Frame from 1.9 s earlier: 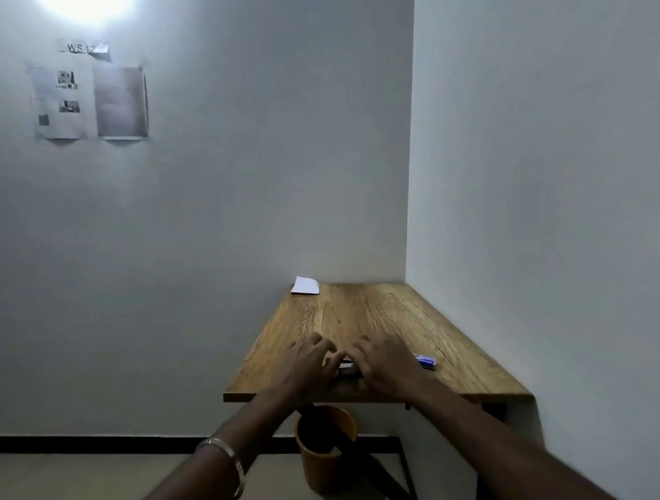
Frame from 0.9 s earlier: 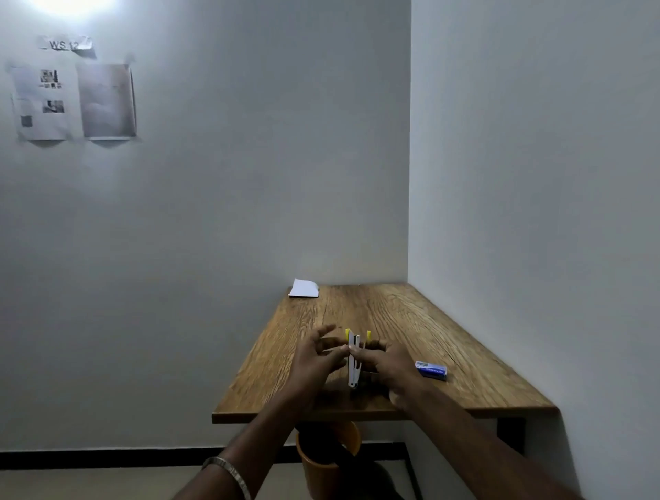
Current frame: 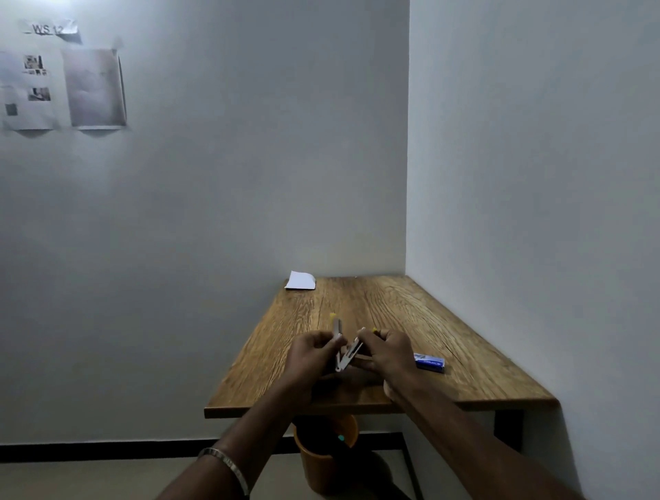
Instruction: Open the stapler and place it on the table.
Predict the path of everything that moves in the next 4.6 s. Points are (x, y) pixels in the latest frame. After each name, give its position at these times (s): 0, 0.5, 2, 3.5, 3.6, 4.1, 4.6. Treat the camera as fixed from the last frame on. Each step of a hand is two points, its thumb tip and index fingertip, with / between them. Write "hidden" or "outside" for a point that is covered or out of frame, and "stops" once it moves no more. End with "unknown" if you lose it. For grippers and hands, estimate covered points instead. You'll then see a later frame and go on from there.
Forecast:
silver stapler with yellow tips: (346, 354) (335, 359) (359, 359) (353, 363) (353, 364) (358, 363) (352, 363)
left hand: (343, 338)/(348, 345) (332, 341)/(327, 325) (354, 359)/(369, 354) (346, 352)/(351, 349) (345, 352)/(351, 349) (349, 358)/(357, 343) (345, 348)/(345, 332)
right hand: (357, 332)/(353, 343) (358, 351)/(359, 343) (371, 360)/(366, 352) stops

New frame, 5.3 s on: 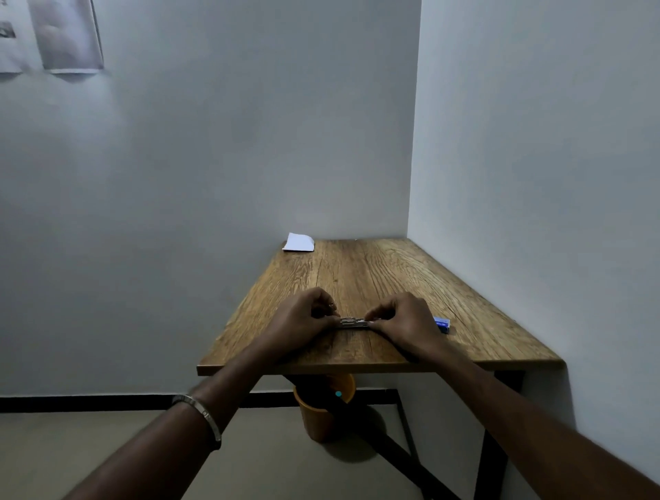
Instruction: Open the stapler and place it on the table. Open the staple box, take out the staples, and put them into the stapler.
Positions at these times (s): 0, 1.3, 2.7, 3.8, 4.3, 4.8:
silver stapler with yellow tips: (351, 324) (351, 285) (348, 316) (340, 316) stops
blue staple box: (440, 325) (440, 325) (440, 325) (417, 326) (366, 337) (367, 337)
left hand: (338, 321)/(335, 306) (342, 294)/(336, 280) (339, 320)/(330, 305) (327, 290)/(316, 293) (347, 329)/(351, 319) (353, 341)/(356, 323)
right hand: (368, 322)/(366, 316) (390, 305)/(374, 305) (432, 300)/(419, 308) (417, 331)/(405, 315) (364, 341)/(353, 316) (367, 346)/(357, 313)

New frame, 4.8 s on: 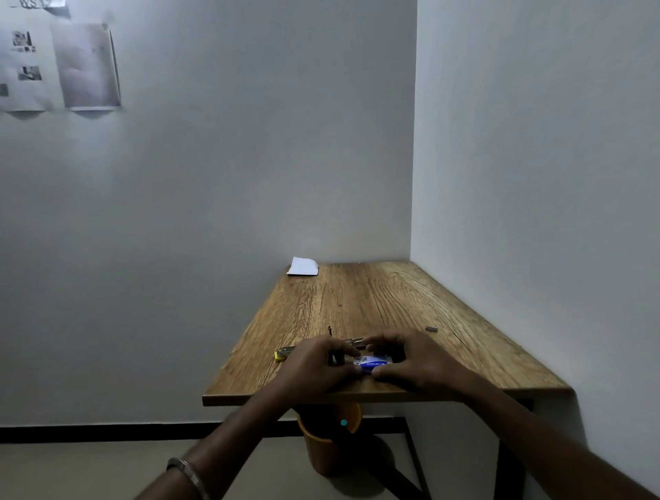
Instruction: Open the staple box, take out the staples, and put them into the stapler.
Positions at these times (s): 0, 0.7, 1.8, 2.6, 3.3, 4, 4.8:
silver stapler with yellow tips: (351, 343) (351, 343) (351, 343) (351, 343) (351, 343) (351, 343) (328, 346)
thin silver staple strip: hidden hidden hidden hidden (391, 355) (384, 328) (347, 333)
left hand: (358, 368)/(360, 349) (359, 367)/(359, 352) (360, 367)/(359, 351) (361, 367)/(360, 350) (359, 367)/(359, 351) (359, 362)/(356, 343) (322, 342)/(315, 328)
right hand: (372, 372)/(361, 339) (403, 363)/(395, 350) (389, 355)/(386, 357) (393, 355)/(385, 354) (392, 349)/(383, 347) (387, 317)/(379, 326) (350, 333)/(345, 327)

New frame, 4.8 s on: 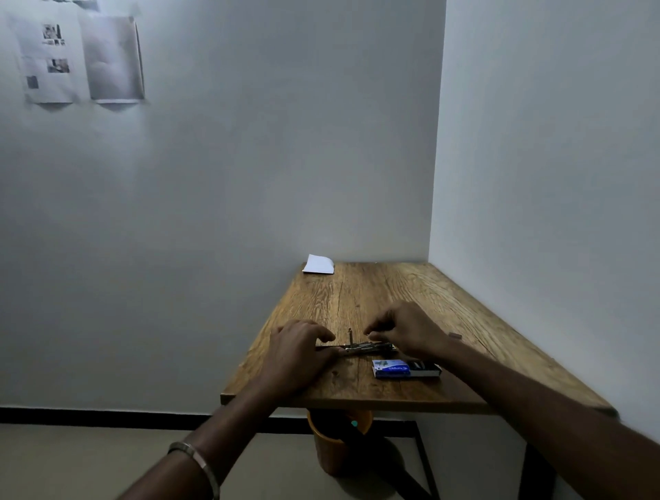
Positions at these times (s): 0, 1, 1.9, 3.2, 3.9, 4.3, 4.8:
silver stapler with yellow tips: (353, 349) (349, 350) (355, 349) (350, 349) (353, 349) (352, 349) (377, 338)
left hand: (343, 344)/(334, 329) (344, 349)/(337, 343) (343, 350)/(337, 343) (342, 350)/(336, 344) (337, 354)/(331, 345) (318, 341)/(316, 330) (372, 334)/(375, 323)
right hand: (371, 336)/(366, 330) (369, 343)/(359, 337) (387, 335)/(376, 334) (368, 345)/(366, 342) (388, 350)/(381, 342) stops

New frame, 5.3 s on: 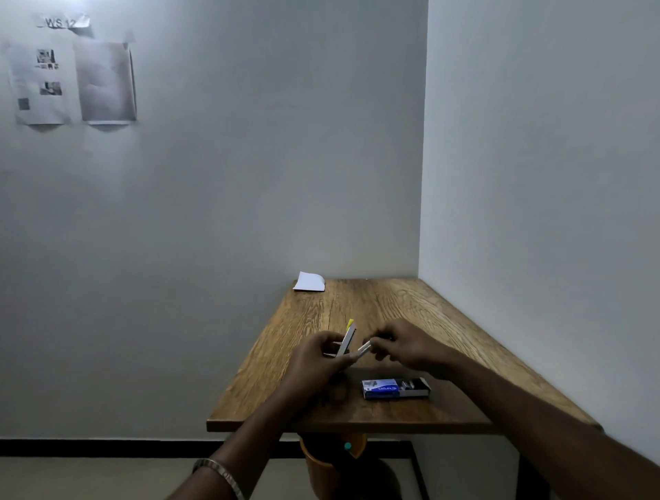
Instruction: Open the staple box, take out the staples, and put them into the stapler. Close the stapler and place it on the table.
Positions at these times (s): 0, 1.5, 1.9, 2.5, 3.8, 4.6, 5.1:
silver stapler with yellow tips: (350, 345) (395, 326) (402, 327) hidden (389, 366) stops
left hand: (357, 356)/(347, 334) (323, 321)/(343, 344) (323, 322)/(342, 345) (322, 321)/(342, 344) (351, 350)/(344, 332) (314, 291)/(305, 277) (311, 291)/(305, 285)
right hand: (371, 340)/(367, 345) (389, 286)/(370, 317) (393, 287)/(379, 318) (373, 316)/(381, 334) (354, 342)/(355, 318) (322, 297)/(326, 279) (322, 297)/(320, 282)

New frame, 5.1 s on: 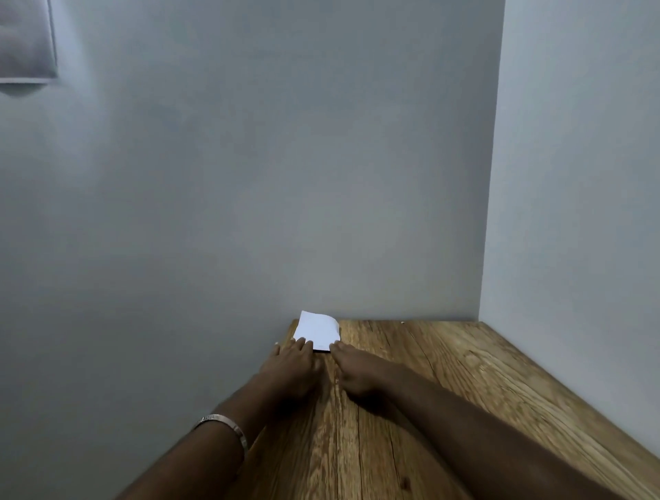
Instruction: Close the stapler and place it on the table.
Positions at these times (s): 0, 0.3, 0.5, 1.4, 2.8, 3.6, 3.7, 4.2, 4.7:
white paper: (318, 331) (317, 330) (315, 334) (321, 444) outside outside outside outside outside
left hand: (318, 358)/(308, 340) (316, 356)/(308, 360) (314, 359)/(308, 364) outside/(309, 493) outside outside outside outside outside
right hand: (338, 369)/(333, 338) (337, 363)/(333, 343) (337, 365)/(333, 348) outside/(355, 476) outside outside outside outside outside

